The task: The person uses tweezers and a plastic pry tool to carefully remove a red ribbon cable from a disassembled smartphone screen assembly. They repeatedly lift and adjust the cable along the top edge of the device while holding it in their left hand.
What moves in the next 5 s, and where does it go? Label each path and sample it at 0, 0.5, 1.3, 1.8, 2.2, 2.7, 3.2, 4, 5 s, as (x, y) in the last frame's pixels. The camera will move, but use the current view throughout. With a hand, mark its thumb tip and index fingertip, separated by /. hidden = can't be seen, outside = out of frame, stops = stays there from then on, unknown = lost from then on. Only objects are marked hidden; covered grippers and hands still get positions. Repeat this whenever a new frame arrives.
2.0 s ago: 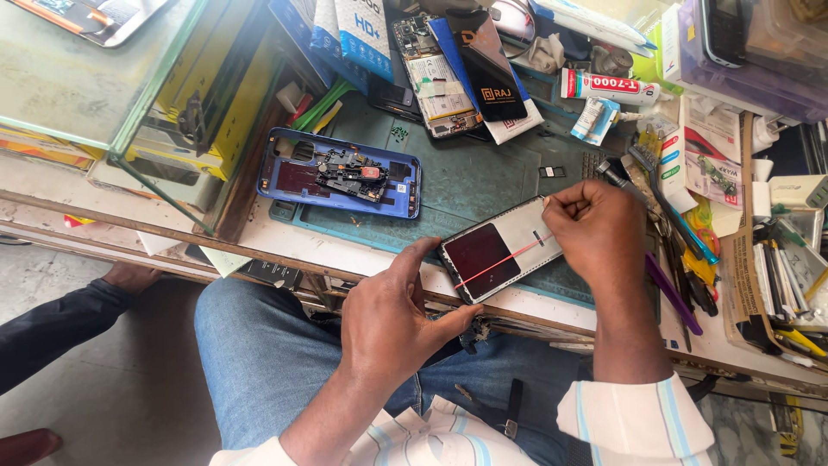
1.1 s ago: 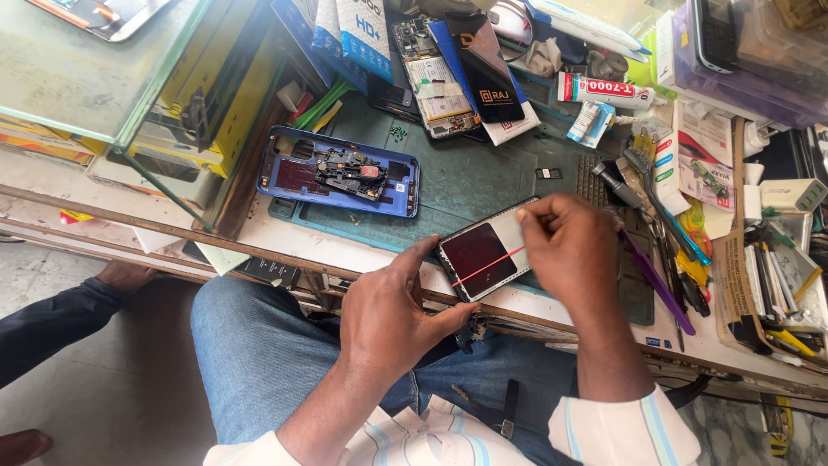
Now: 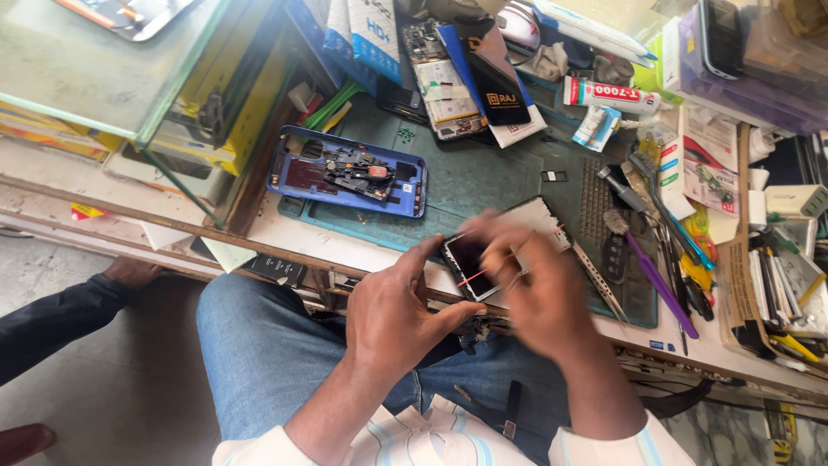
phone screen frame with red band: (505, 249) (507, 251) (510, 248) (524, 247) (532, 231) (501, 350) (501, 371) (457, 383) (448, 394)
left hand: (480, 315)/(434, 240) (478, 311)/(436, 241) (488, 322)/(437, 236) (511, 314)/(488, 210) (524, 281)/(491, 183) (458, 322)/(467, 287) (405, 300)/(482, 303) (367, 305)/(468, 285) (372, 323)/(443, 304)
right hand: (485, 260)/(489, 254) (536, 235)/(539, 231) (560, 264)/(561, 258) (559, 265)/(563, 263) (565, 281)/(562, 272) (584, 365)/(571, 358) (594, 381)/(583, 379) (525, 362)/(525, 350) (417, 356)/(420, 342)

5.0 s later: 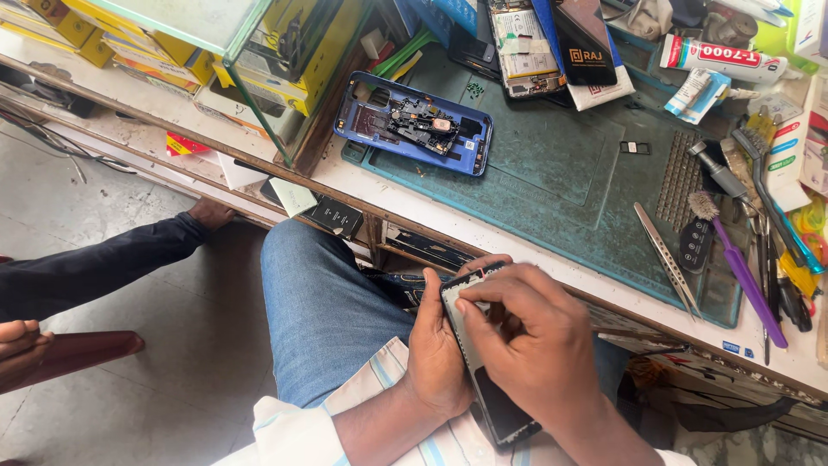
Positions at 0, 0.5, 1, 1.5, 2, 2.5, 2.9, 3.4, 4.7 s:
right hand: (468, 307)/(472, 292) (462, 303)/(469, 297) (452, 317)/(453, 303) (461, 302)/(473, 298) (470, 297)/(482, 298) (459, 316)/(457, 302) (471, 316)/(458, 301) (485, 323)/(474, 311) (473, 309)/(473, 298)

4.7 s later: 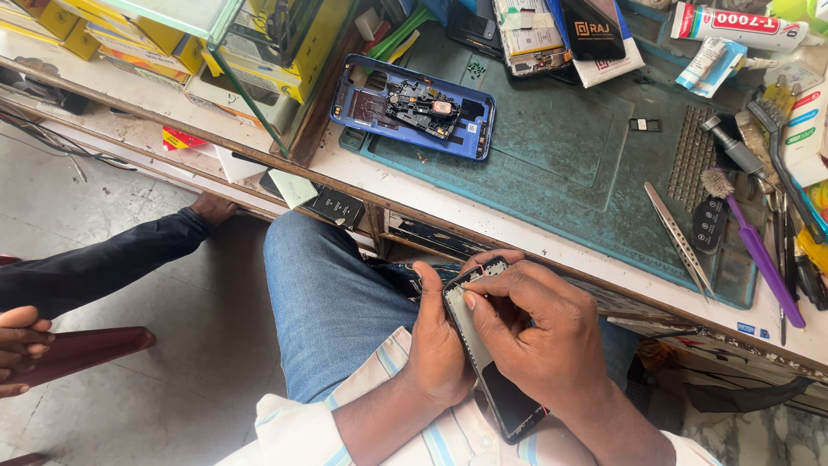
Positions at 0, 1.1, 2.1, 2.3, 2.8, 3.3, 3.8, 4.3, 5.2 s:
phone screen frame with red band: (497, 349) (504, 349) (512, 349) (514, 350) (519, 351) (519, 351) (519, 351) (521, 350) (526, 350)
left hand: (412, 263)/(508, 258) (439, 264)/(510, 262) (440, 260)/(491, 257) (447, 260)/(488, 269) (447, 263)/(487, 264) (448, 264)/(488, 265) (446, 266)/(488, 267) (453, 269)/(490, 268) (462, 278)/(494, 275)
right hand: (474, 300)/(474, 288) (486, 289)/(499, 290) (523, 298)/(531, 286) (524, 298)/(531, 287) (513, 291)/(518, 278) (510, 290)/(517, 279) (509, 291)/(516, 280) (515, 283)/(524, 280) (525, 278)/(542, 287)

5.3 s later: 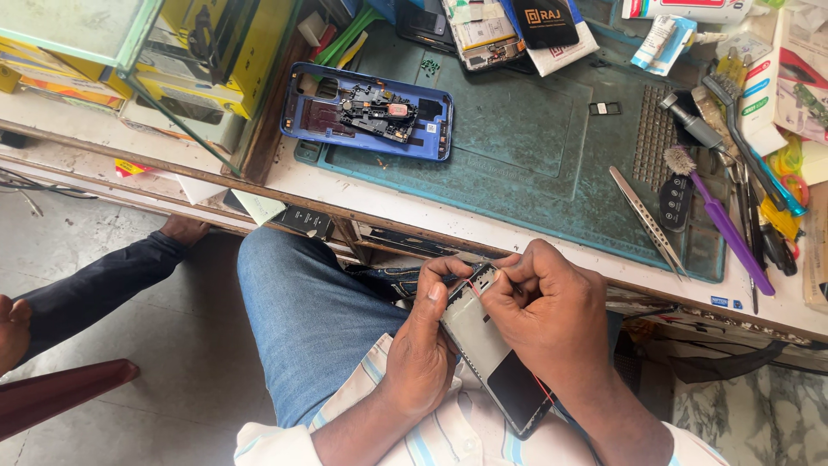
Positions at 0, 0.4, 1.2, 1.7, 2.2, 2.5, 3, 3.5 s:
phone screen frame with red band: (499, 347) (486, 326) (496, 347) (498, 327) (498, 330) stops
left hand: (431, 280)/(466, 273) (405, 273)/(443, 239) (453, 274)/(526, 298) (461, 286)/(492, 316) (461, 291)/(487, 318) (462, 290)/(488, 315) (463, 293)/(503, 304) (465, 292)/(509, 291)
right hand: (492, 275)/(509, 283) (528, 282)/(536, 280) (510, 293)/(518, 279) (441, 380)/(444, 361) (431, 370)/(435, 355) (431, 367)/(435, 353) (435, 358)/(444, 343) (452, 340)/(467, 334)

